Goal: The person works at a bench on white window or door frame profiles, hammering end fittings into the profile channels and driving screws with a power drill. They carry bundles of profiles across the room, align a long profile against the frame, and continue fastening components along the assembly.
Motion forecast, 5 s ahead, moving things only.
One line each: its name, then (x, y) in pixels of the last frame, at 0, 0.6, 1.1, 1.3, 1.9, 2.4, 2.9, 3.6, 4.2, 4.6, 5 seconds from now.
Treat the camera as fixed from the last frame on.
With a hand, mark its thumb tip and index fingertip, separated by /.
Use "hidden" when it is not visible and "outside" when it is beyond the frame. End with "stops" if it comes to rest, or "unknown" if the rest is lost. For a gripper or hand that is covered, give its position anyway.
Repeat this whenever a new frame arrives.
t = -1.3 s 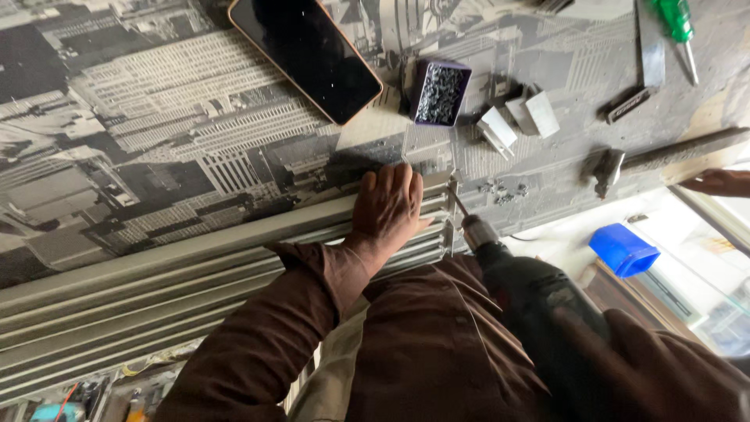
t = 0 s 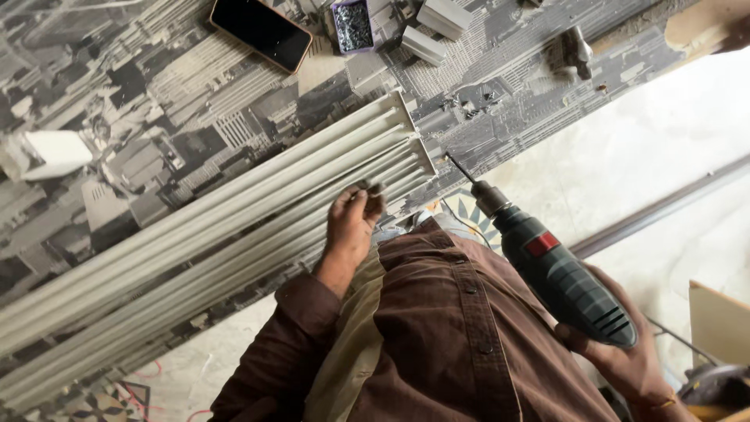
dark teal power drill: (553, 267) (594, 236) (565, 94) (552, 75) (562, 83) (562, 83) (562, 83) (562, 83) (562, 83) (562, 83) (564, 53)
wooden-handled hammer: (639, 26) (639, 26) (639, 26) (639, 26) (635, 30) (619, 124) (503, 216) (500, 226) (638, 71) (643, 36) (643, 36)
left hand: (363, 193)/(367, 188) (383, 192)/(383, 188) (374, 185)/(360, 190) (400, 186)/(381, 182) (403, 175)/(385, 170) (398, 172)/(385, 174) (400, 170)/(387, 175) (400, 171)/(388, 179) (379, 196)/(379, 196) (371, 244)/(373, 231) (378, 239)/(388, 235)
right hand: (563, 334)/(583, 271) (602, 264)/(581, 235) (591, 99)/(544, 91) (579, 73)/(564, 110) (621, 49)/(621, 29) (592, 112)/(619, 87) (484, 194)/(478, 158) (474, 201)/(477, 165) (611, 39)/(629, 2) (619, 69)/(629, 80) (569, 60)/(545, 67)

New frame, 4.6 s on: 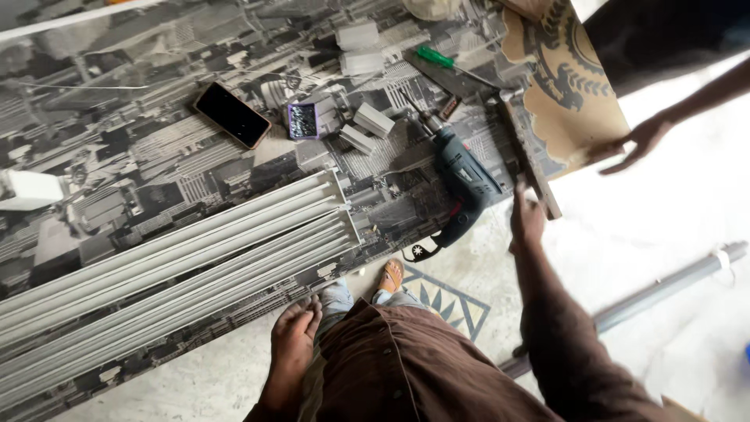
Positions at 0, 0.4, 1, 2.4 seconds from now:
dark teal power drill: (465, 178) (463, 160) (518, 281) (448, 344)
left hand: (308, 310)/(312, 298) (313, 305)/(324, 303) (326, 280)/(334, 275) (327, 255)/(336, 256)
right hand: (516, 177)/(530, 187) (474, 166)/(462, 171) (548, 325)/(512, 292) (482, 389)/(471, 318)

